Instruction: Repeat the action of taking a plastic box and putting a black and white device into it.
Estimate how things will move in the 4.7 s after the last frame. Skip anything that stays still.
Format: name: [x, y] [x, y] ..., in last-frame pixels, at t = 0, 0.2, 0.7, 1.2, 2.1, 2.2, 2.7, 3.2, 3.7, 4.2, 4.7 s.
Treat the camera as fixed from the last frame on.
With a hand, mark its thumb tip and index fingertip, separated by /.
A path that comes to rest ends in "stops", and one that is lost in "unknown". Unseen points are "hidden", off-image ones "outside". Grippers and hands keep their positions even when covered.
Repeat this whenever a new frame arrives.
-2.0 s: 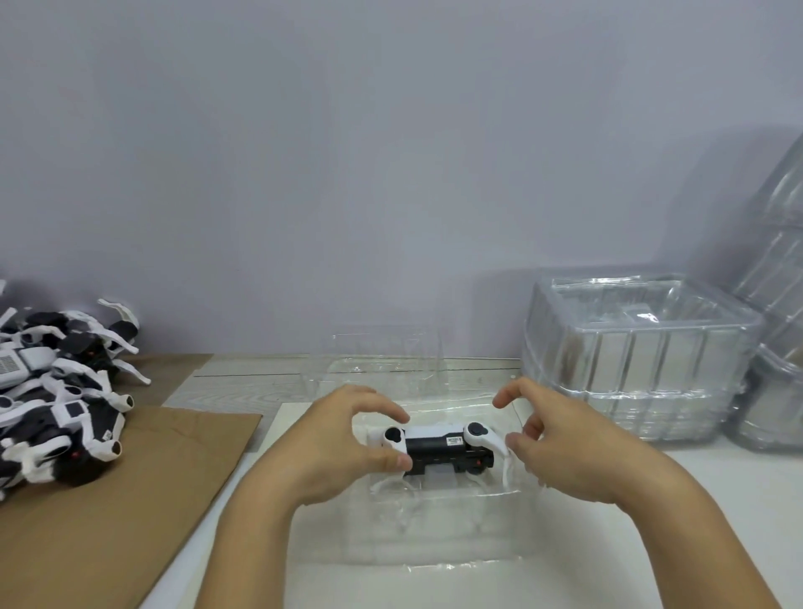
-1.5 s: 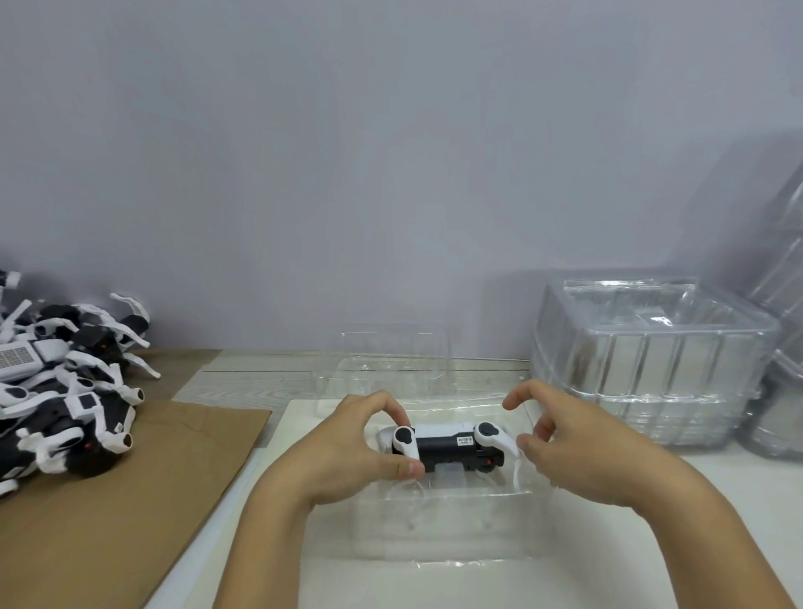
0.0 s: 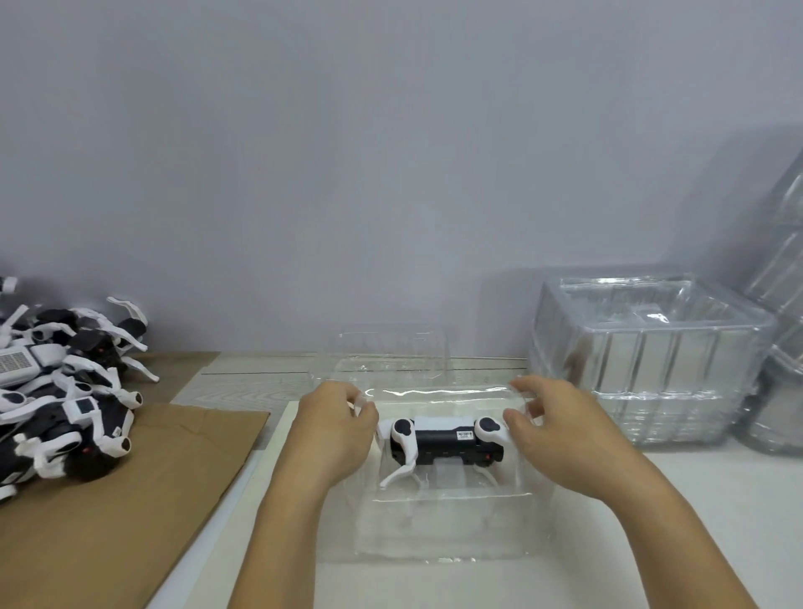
black and white robot dog toy: [444, 441] [445, 412] [439, 415] [443, 417] [456, 362] [459, 353] [471, 314] [470, 311] [438, 314] [415, 303] [400, 298]
clear plastic box: [445, 477] [445, 444] [437, 445] [444, 456] [477, 372] [471, 365] [477, 336] [476, 334] [452, 337] [395, 326] [383, 318]
left hand: [366, 397]/[372, 414] [368, 366]/[381, 382] [369, 363]/[378, 374] [467, 433]/[452, 356] [480, 472]/[472, 338] [482, 463]/[475, 332] [481, 425]/[477, 300] [485, 424]/[473, 302] [444, 377]/[419, 292] [355, 328]/[423, 322] [328, 345]/[410, 325]
right hand: [504, 405]/[503, 377] [506, 387]/[505, 357] [450, 423]/[459, 356] [450, 423]/[455, 358] [550, 306]/[529, 290] [560, 313]/[529, 289] [601, 302]/[571, 274] [520, 305]/[556, 251] [629, 263]/[597, 220] [456, 332]/[446, 304] [425, 384]/[423, 329]

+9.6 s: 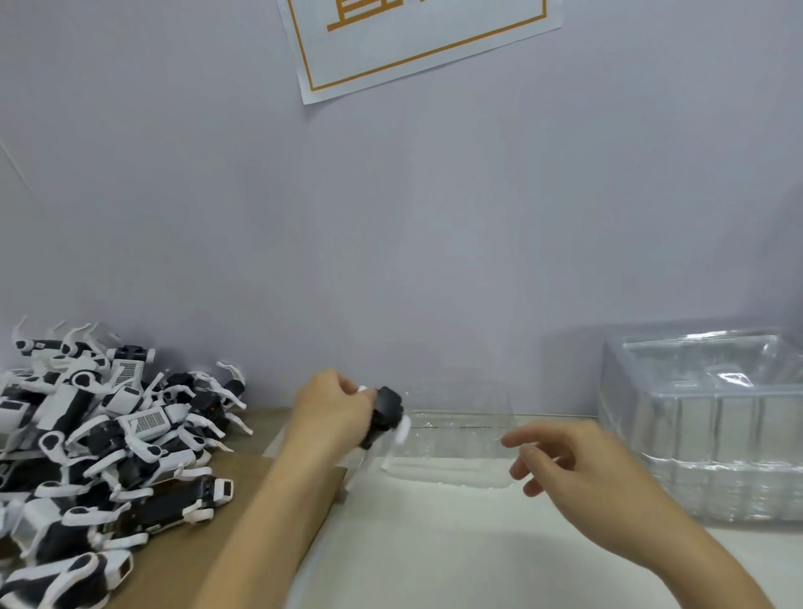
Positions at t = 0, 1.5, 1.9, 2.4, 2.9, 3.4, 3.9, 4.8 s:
clear plastic box: [449, 436] [583, 537] [560, 577] [560, 577] [563, 568] [543, 557] [533, 561] [531, 559]
black and white robot dog toy: [380, 417] [565, 406] [542, 431] [508, 439] [539, 447] [514, 478] [510, 492] [509, 507]
left hand: [365, 385]/[357, 397] [615, 581]/[584, 532] [480, 454]/[466, 398] [481, 455]/[484, 419] [470, 482]/[474, 474] [457, 465]/[473, 467] [464, 459]/[475, 464] [462, 467]/[466, 464]
right hand: [522, 444]/[498, 447] [601, 378]/[567, 398] [578, 397]/[541, 420] [505, 461]/[488, 423] [561, 463]/[531, 457] [526, 493]/[515, 483] [516, 508]/[490, 478] [507, 506]/[477, 475]

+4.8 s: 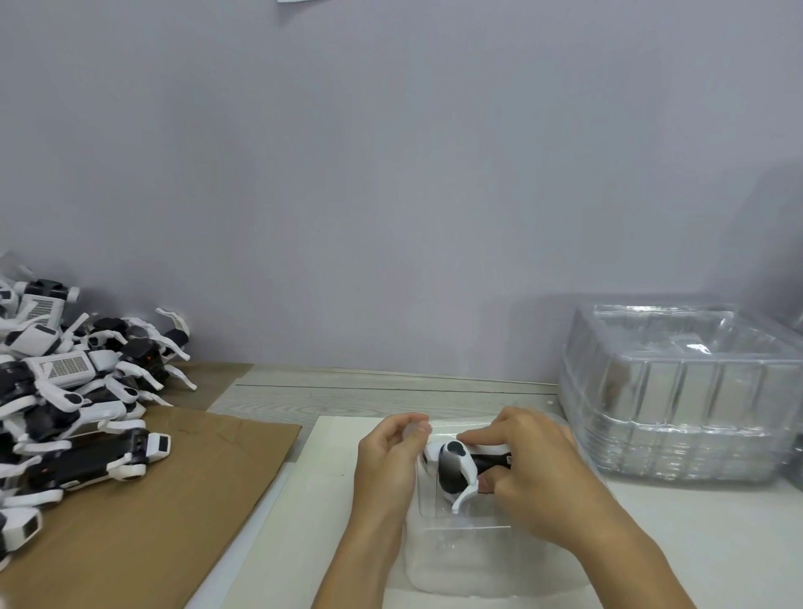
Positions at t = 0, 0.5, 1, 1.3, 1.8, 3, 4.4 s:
clear plastic box: [492, 515] [489, 516] [496, 517] [509, 512] [511, 512] [509, 513] [500, 512]
black and white robot dog toy: [474, 465] [468, 472] [476, 473] [498, 474] [524, 466] [502, 475] [499, 473]
left hand: [427, 426]/[431, 423] [423, 431]/[429, 421] [445, 456]/[439, 424] [442, 453]/[438, 425] [521, 453]/[540, 427] [470, 435]/[471, 427] [524, 564]/[504, 451]
right hand: [472, 464]/[443, 433] [463, 461]/[436, 439] [478, 476]/[456, 435] [533, 418]/[524, 406] [561, 448]/[575, 454] [558, 444]/[572, 441] [541, 433]/[552, 451]

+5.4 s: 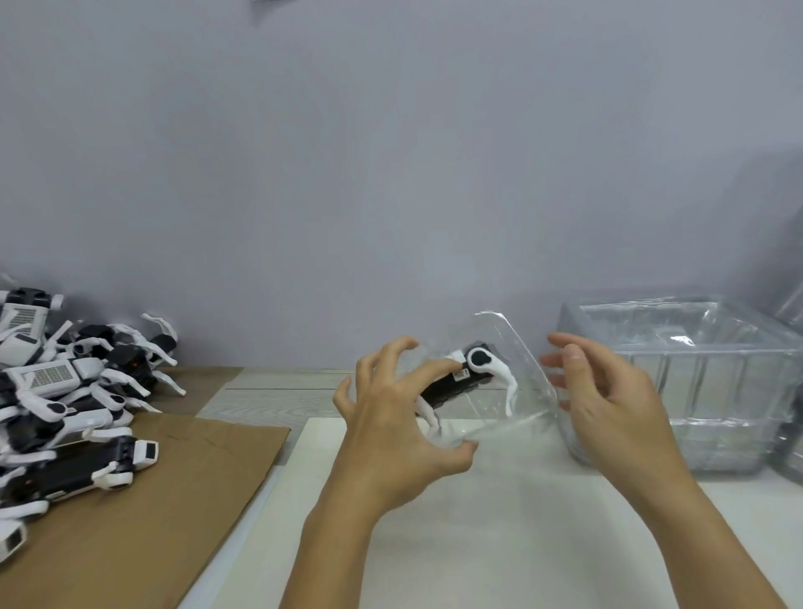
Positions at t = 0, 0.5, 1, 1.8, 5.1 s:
clear plastic box: [467, 387] [393, 346] [394, 346] [499, 500] outside
black and white robot dog toy: [454, 380] [399, 326] [405, 325] [483, 469] outside
left hand: [484, 452]/[472, 367] [335, 352]/[386, 344] [348, 342]/[410, 314] [512, 537]/[503, 431] [683, 360]/[680, 366]
right hand: [567, 346]/[544, 336] [595, 342]/[562, 325] [582, 346]/[549, 334] [622, 342]/[588, 331] [795, 349]/[752, 321]

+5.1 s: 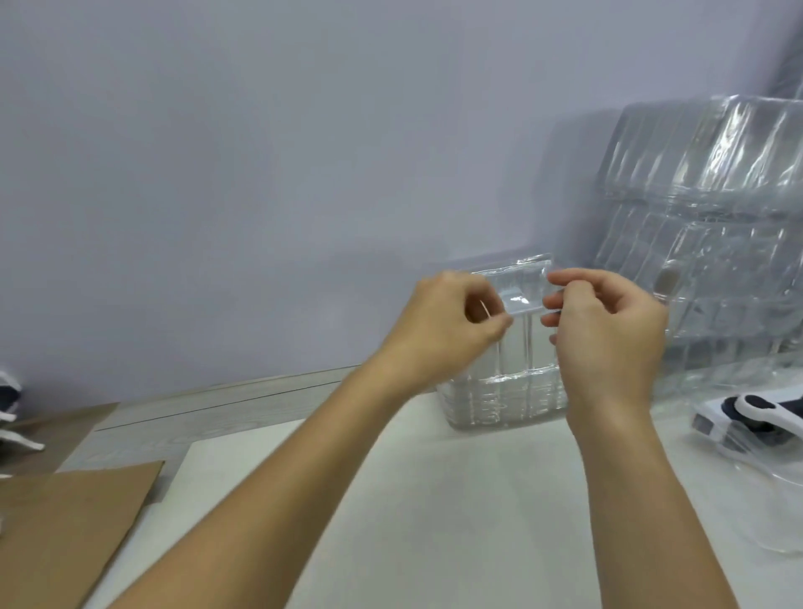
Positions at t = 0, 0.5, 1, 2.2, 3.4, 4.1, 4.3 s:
clear plastic box: [508, 314] [521, 308] [515, 308] [238, 391] [294, 418] [343, 467] [342, 467]
left hand: [506, 321]/[502, 328] [493, 325]/[465, 322] [479, 307]/[460, 318] [153, 415]/[174, 409] [200, 409]/[213, 410] [186, 416]/[194, 421] [113, 448]/[107, 421]
right hand: [575, 299]/[544, 280] [509, 361]/[491, 367] [511, 377]/[490, 381] [381, 347]/[351, 366] [340, 392]/[355, 383] [400, 400]/[424, 424] [397, 398]/[405, 413]

